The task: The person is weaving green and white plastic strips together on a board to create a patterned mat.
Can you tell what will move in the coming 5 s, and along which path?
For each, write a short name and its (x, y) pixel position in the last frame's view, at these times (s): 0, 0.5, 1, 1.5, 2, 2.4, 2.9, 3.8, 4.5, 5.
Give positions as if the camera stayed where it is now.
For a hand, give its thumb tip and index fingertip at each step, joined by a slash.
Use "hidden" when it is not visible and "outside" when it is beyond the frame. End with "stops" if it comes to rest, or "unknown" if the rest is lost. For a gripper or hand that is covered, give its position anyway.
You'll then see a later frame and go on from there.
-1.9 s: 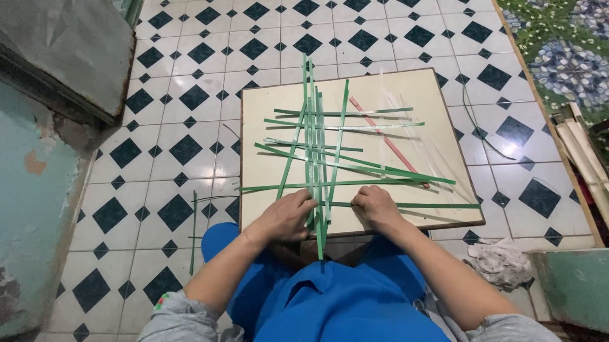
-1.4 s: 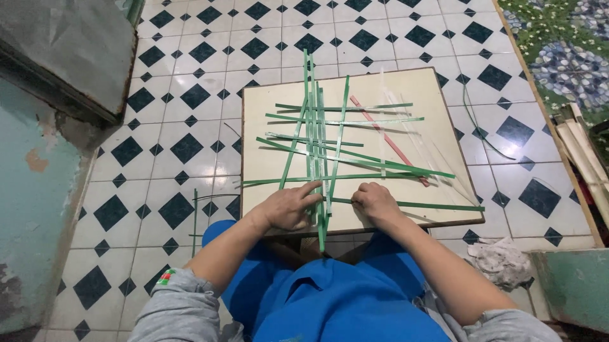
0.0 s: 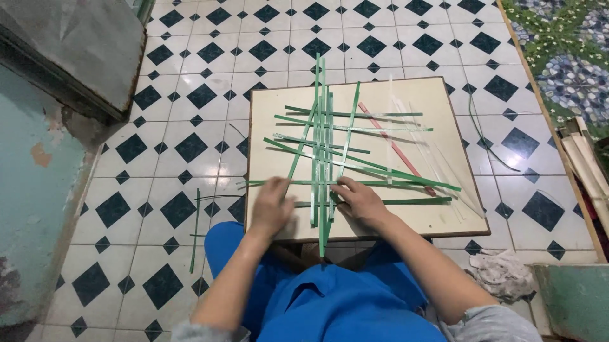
woven green strip lattice: (323, 152) (323, 152) (323, 152) (323, 152) (330, 161) (335, 163) stops
dark green plastic strip: (371, 202) (400, 196) stops
short green plastic strip: (301, 148) (301, 155) (301, 157) (303, 162) (311, 181) (316, 183) (320, 182) (323, 181) (328, 182) (328, 178)
left hand: (293, 203)/(292, 186) (292, 219)/(289, 200) (297, 221)/(294, 210) (295, 178)/(294, 170) (318, 135)/(312, 118) (314, 156)/(313, 126) (324, 180)/(318, 162) (315, 190)/(314, 166) (323, 191)/(324, 176) (322, 149)/(321, 119)
right hand: (339, 204)/(332, 189) (339, 203)/(330, 192) (339, 204)/(330, 191) (338, 203)/(330, 191) (352, 214)/(344, 206) (361, 220)/(351, 214) (360, 219)/(352, 214) (343, 207)/(329, 160) stops

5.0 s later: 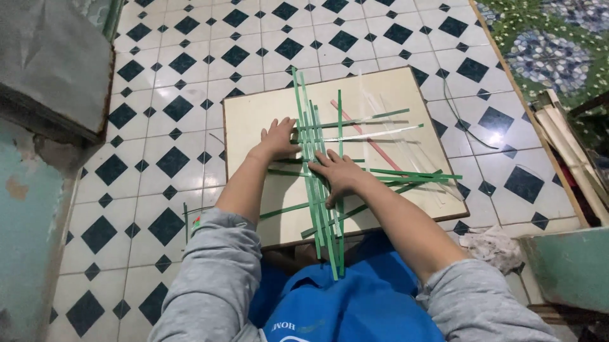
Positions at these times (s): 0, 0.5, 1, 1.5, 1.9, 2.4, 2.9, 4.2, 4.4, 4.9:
woven green strip lattice: (314, 161) (311, 156) (311, 155) (311, 157) (310, 160) (313, 159) (311, 155) (301, 154) stops
dark green plastic strip: (372, 203) (372, 203) (372, 203) (372, 203) (372, 203) (369, 193) (366, 189) (359, 186) stops
left hand: (299, 152)/(295, 122) (315, 131)/(317, 121) (312, 138)/(317, 130) (312, 151)/(316, 135) (313, 194)/(313, 174) (308, 230)/(314, 201) (337, 273)/(349, 236) (345, 266)/(324, 256) (349, 264)/(326, 256) (337, 243)/(341, 220)
right hand: (328, 208)/(307, 162) (329, 206)/(310, 168) (329, 201)/(311, 172) (331, 205)/(311, 171) (330, 194)/(314, 169) (348, 209)/(351, 201) (345, 202)/(347, 197) (281, 197)/(283, 194) (275, 191)/(278, 192) (349, 179)/(347, 176)

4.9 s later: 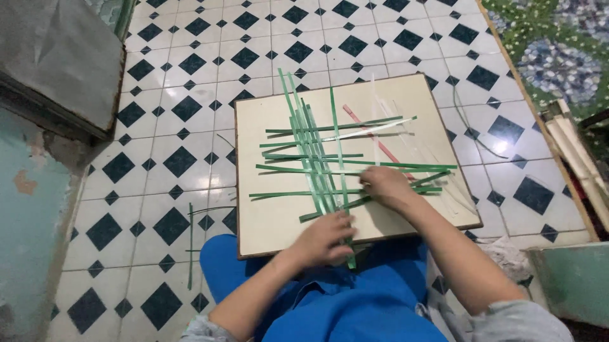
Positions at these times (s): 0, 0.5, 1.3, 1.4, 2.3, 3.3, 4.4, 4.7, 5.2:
left hand: (351, 251)/(355, 229) (294, 199)/(296, 194) (323, 227)/(315, 183) (323, 230)/(316, 185) (322, 236)/(322, 191) (323, 174)/(322, 159) (330, 160)/(322, 134) stops
right hand: (363, 186)/(361, 184) (370, 200)/(367, 188) (355, 209)/(337, 174) (354, 210)/(338, 175) (359, 215)/(363, 197) (340, 231)/(340, 218) (330, 245)/(329, 222) (336, 220)/(337, 223) (347, 216)/(350, 218)

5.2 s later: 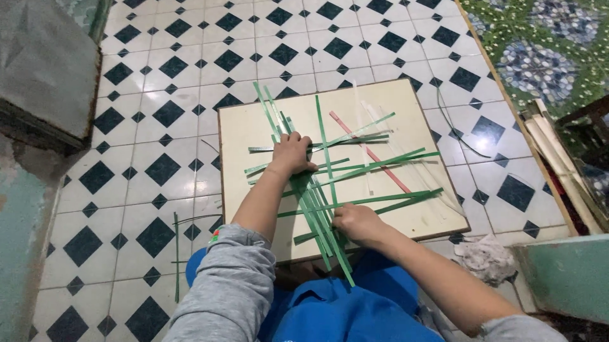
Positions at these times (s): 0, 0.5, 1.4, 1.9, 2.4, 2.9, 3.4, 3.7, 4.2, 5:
dark green plastic strip: (369, 214) (370, 218) (348, 225) (341, 219) (337, 215) (338, 216) (341, 223) stops
green plastic strip: (328, 166) (328, 166) (328, 166) (328, 166) (328, 166) (328, 166) (328, 166) (328, 172) (323, 188) (327, 193)
left hand: (317, 168)/(309, 144) (319, 170)/(310, 145) (335, 198)/(322, 170) (334, 198)/(322, 169) (335, 199)/(322, 169) (303, 235)/(298, 212) (309, 234)/(303, 209) (330, 241)/(324, 212) (330, 243)/(325, 213) (302, 243)/(301, 208)
right hand: (337, 226)/(340, 228) (367, 224)/(368, 217) (342, 221)/(345, 217) (340, 219)/(342, 215) (338, 214)/(340, 209) (341, 216)/(338, 202) (341, 208)/(340, 199) (328, 201)/(336, 191) (325, 202)/(331, 194) (358, 225)/(345, 202)

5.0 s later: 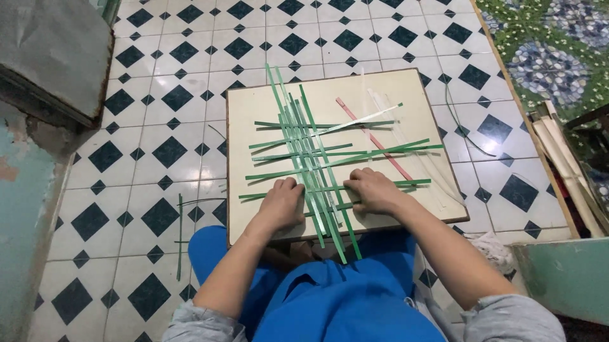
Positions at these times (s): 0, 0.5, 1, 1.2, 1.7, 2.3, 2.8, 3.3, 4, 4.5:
dark green plastic strip: (342, 206) (338, 193) (337, 199) (338, 202) (338, 211) (340, 205) (338, 205) (337, 231) (334, 224) (327, 209)
left hand: (302, 220)/(303, 187) (297, 203)/(298, 189) (300, 208)/(301, 197) (299, 208)/(300, 192) (304, 224)/(302, 175) (298, 208)/(302, 175) (301, 207)/(304, 178) (296, 205)/(309, 176) (342, 240)/(347, 215) (340, 254)/(346, 217)
right hand: (357, 206)/(346, 183) (351, 192)/(347, 186) (353, 200)/(348, 192) (353, 203)/(345, 190) (352, 223)/(325, 169) (351, 205)/(334, 180) (350, 203)/(338, 185) (342, 196)/(335, 175) (358, 225)/(354, 218) (349, 209)/(349, 206)

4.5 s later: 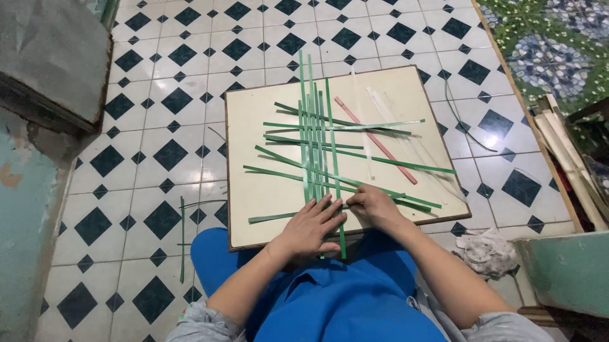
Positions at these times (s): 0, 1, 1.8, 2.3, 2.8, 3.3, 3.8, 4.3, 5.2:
dark green plastic strip: (328, 208) (330, 193) stops
left hand: (342, 253)/(347, 216) (345, 257)/(349, 215) (342, 249)/(349, 213) (337, 245)/(349, 214) (332, 246)/(350, 213) stops
right hand: (351, 207)/(350, 204) (346, 185)/(345, 179) (354, 163)/(341, 165) (328, 166)/(322, 160) (345, 179)/(343, 178) (342, 173)/(341, 171) (340, 175)/(344, 173) (336, 168)/(341, 167) (340, 153)/(333, 149)

